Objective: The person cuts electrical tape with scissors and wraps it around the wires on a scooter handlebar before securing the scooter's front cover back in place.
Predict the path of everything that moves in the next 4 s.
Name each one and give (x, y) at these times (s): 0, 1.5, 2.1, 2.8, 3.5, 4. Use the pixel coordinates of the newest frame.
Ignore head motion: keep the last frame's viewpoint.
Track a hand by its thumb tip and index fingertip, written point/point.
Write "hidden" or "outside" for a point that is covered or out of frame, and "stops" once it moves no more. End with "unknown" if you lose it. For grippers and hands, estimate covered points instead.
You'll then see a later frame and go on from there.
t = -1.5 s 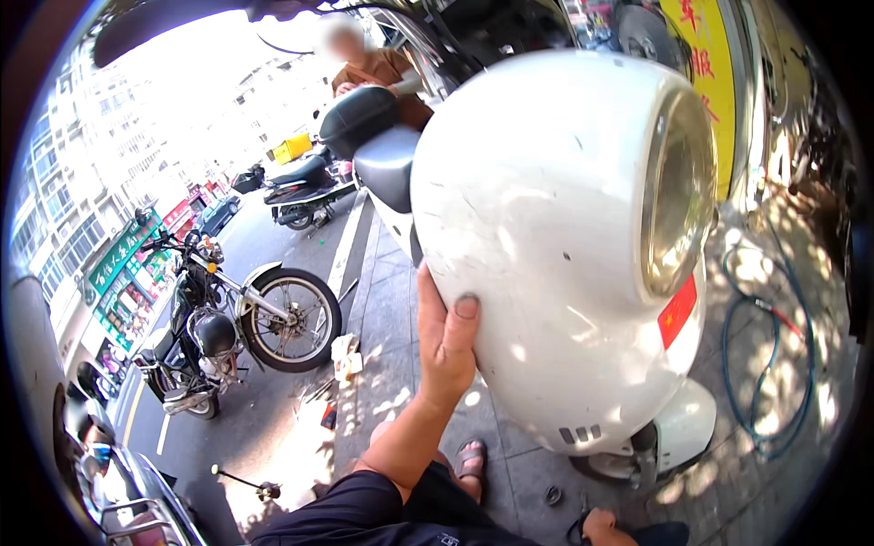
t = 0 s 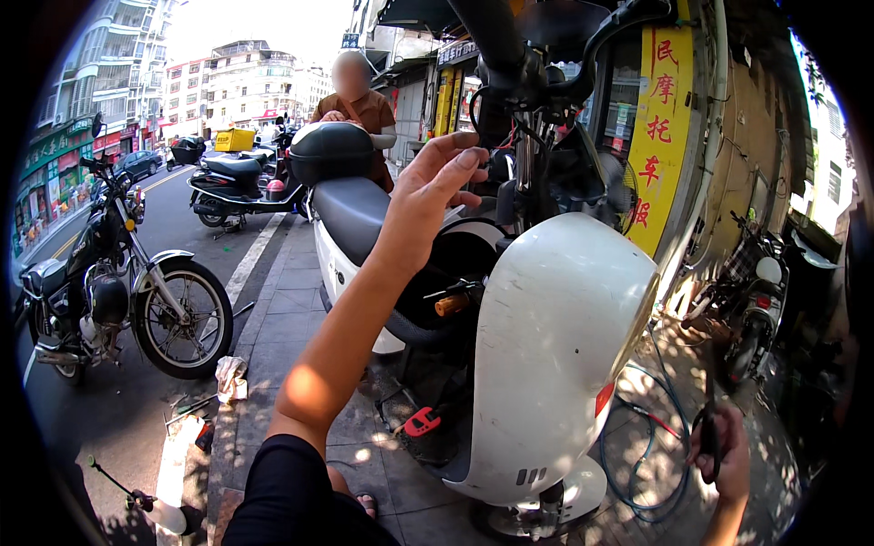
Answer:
black-handled scissors: (707, 426) (579, 201) (611, 210) (637, 501) outside outside
thin scooter wires: (492, 147) (519, 162) (536, 174) hidden hidden hidden
left hand: (465, 155)/(476, 145) (527, 179)/(529, 167) (533, 190)/(534, 179) (387, 386)/(397, 381) (400, 424)/(401, 423) (447, 528)/(446, 518)
right hand: (696, 462)/(713, 409) (584, 232)/(586, 182) (596, 233)/(610, 192) (637, 486)/(641, 484) outside outside

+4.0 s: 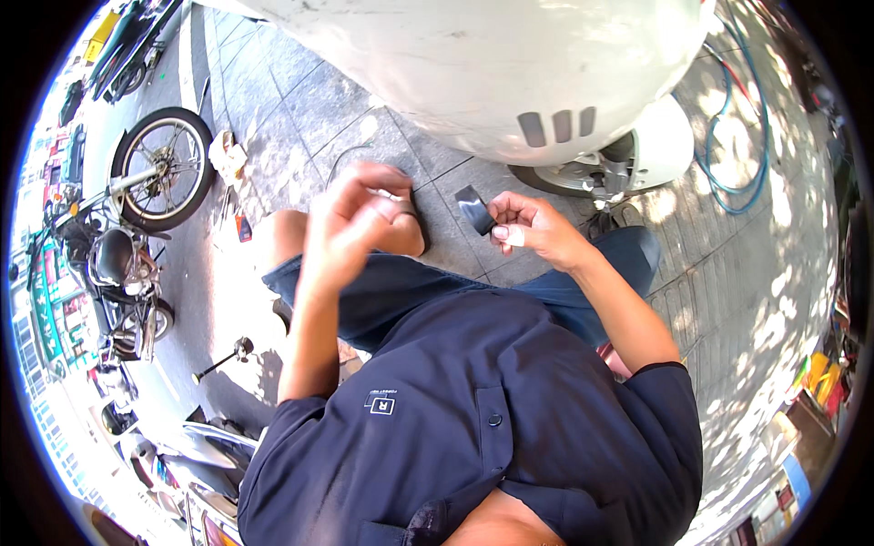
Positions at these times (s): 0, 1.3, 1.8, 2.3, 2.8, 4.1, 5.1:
roll of black electrical tape: (475, 213) (499, 224) (517, 213) (531, 211) (551, 206) hidden (583, 217)
left hand: (395, 205)/(399, 180) (473, 209)/(466, 201) (483, 207)/(475, 198) (482, 215)/(470, 208) (478, 204)/(491, 208) (518, 187)/(525, 189) (508, 209)/(504, 220)
right hand: (496, 232)/(490, 223) (496, 226)/(486, 201) (501, 218)/(504, 204) (501, 212)/(510, 203) (486, 213)/(506, 196) (526, 202)/(527, 190) (561, 196)/(548, 202)

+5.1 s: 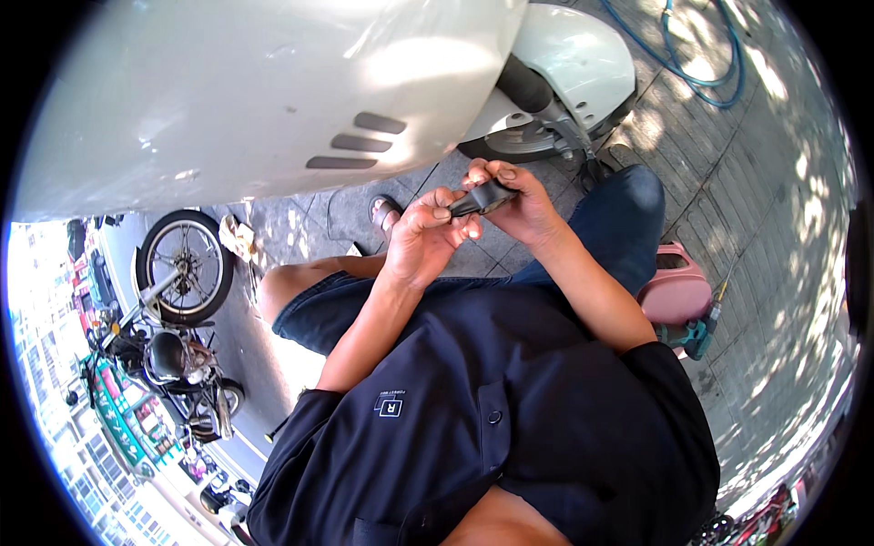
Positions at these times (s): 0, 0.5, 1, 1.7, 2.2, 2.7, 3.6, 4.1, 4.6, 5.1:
black-handled scissors: (593, 171) (593, 171) (590, 172) (456, 241) (418, 247) (414, 235) (446, 226) (523, 198) (499, 250) (499, 250)
roll of black electrical tape: (489, 195) (465, 212) (394, 214) (359, 202) (354, 206) (364, 192) (402, 194) (455, 204) (439, 217) (439, 217)
left hand: (443, 210)/(447, 221) (430, 228)/(432, 232) (370, 244)/(375, 242) (337, 232)/(342, 231) (329, 238)/(333, 233) (356, 232)/(359, 231) (372, 223)/(378, 224) (459, 210)/(459, 209) (347, 290)/(341, 280) unknown
right hand: (499, 172)/(489, 184) (497, 187)/(485, 199) (593, 164)/(600, 151) (471, 254)/(448, 245) (429, 250)/(416, 262) (420, 234)/(414, 251) (446, 224)/(444, 242) (511, 206)/(523, 190) (398, 291)/(348, 241) unknown

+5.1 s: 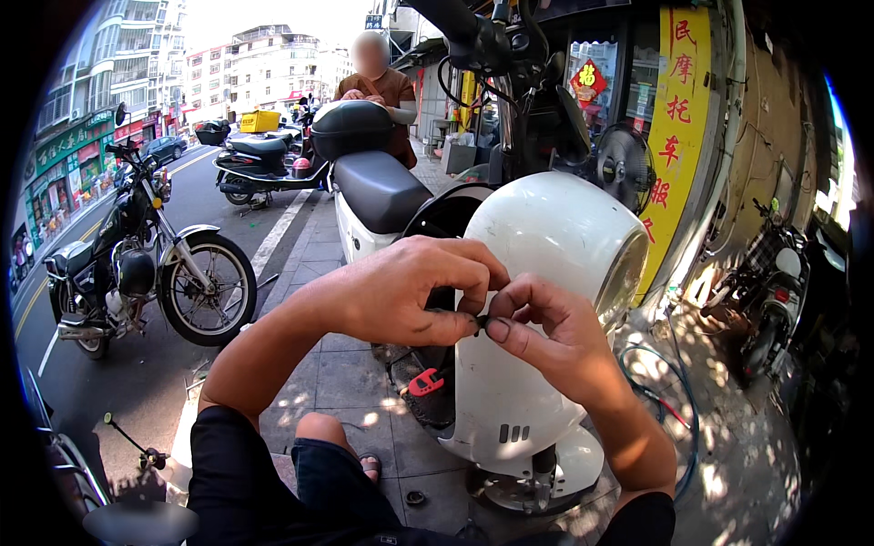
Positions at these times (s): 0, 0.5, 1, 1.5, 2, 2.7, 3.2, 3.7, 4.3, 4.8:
strip of black electrical tape: (482, 322) (496, 234) (495, 216) (478, 228) (505, 166) (512, 93) (504, 94) stops
left hand: (461, 325)/(458, 310) (470, 238)/(455, 230) (455, 199)/(475, 199) (468, 238)/(469, 230) (462, 168)/(462, 165) (465, 110)/(460, 98) (473, 110)/(464, 99) (470, 105)/(456, 99) (473, 109)/(460, 102) (463, 102)/(470, 87)
right hand: (492, 329)/(496, 314) (511, 217)/(495, 222) (507, 212)/(498, 219) (492, 228)/(491, 231) (500, 175)/(491, 173) (512, 95)/(502, 91) (502, 95)/(493, 93) stops

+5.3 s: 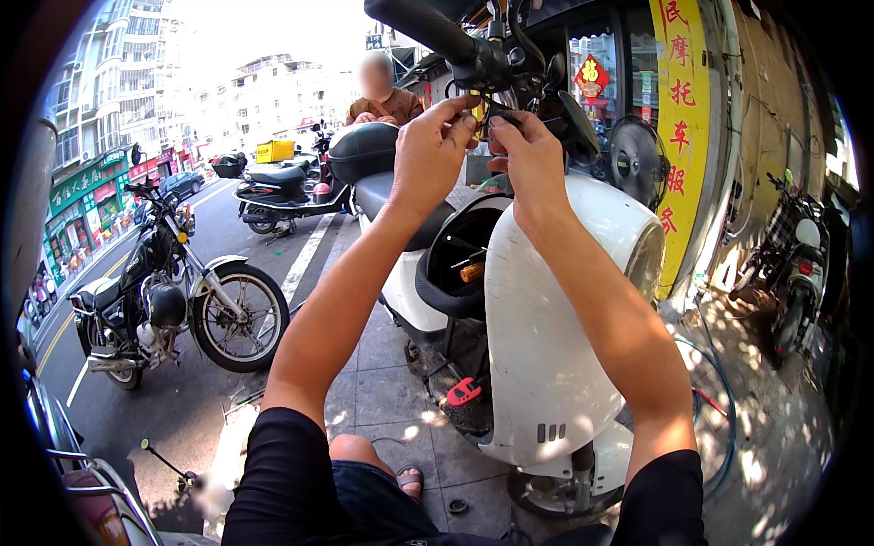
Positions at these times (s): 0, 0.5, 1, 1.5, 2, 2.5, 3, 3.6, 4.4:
strip of black electrical tape: (501, 116) (499, 110) (497, 118) (492, 119) (483, 114) (489, 118) (494, 119) (496, 122) (466, 112)
thin scooter wires: (483, 123) (482, 119) (480, 118) (480, 116) (476, 118) (476, 124) (483, 118) (485, 117) (465, 115)
left hand: (469, 118)/(474, 104) (470, 121)/(476, 107) (467, 119)/(473, 109) (469, 119)/(470, 117) (467, 123)/(462, 121) (441, 113)/(442, 109) (470, 110)/(476, 114) (480, 122)/(475, 121) (478, 125)/(474, 122)
right hand: (494, 121)/(492, 119) (496, 115)/(494, 115) (492, 121)/(490, 120) (485, 122)/(486, 121) (487, 116)/(480, 121) (491, 119)/(485, 120) (493, 119)/(486, 120) (486, 121)/(492, 128) (477, 109)/(480, 116)

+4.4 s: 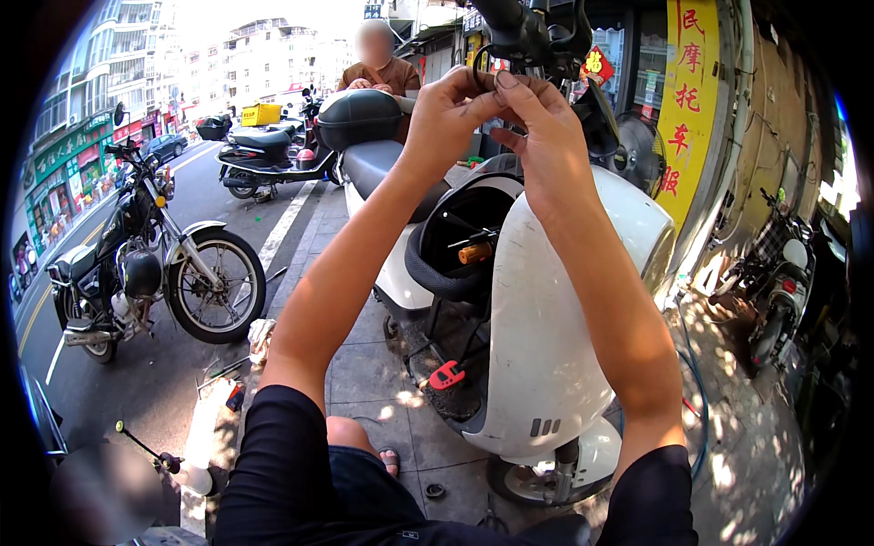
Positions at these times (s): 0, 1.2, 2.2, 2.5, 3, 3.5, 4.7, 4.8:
strip of black electrical tape: (494, 82) (496, 89) (504, 85) (505, 82) (512, 85) (509, 86) stops
thin scooter wires: (493, 85) (494, 92) (506, 88) (506, 87) (513, 90) (511, 89) stops
left hand: (504, 97)/(498, 95) (483, 88)/(478, 80) (494, 82)/(487, 82) (498, 78)/(493, 86) (505, 79)/(503, 88) (503, 78)/(504, 89) (502, 87)/(499, 93) (500, 92)/(498, 88)
right hand: (511, 80)/(510, 89) (502, 88)/(505, 102) (532, 95)/(515, 81) (525, 95)/(514, 78) stops

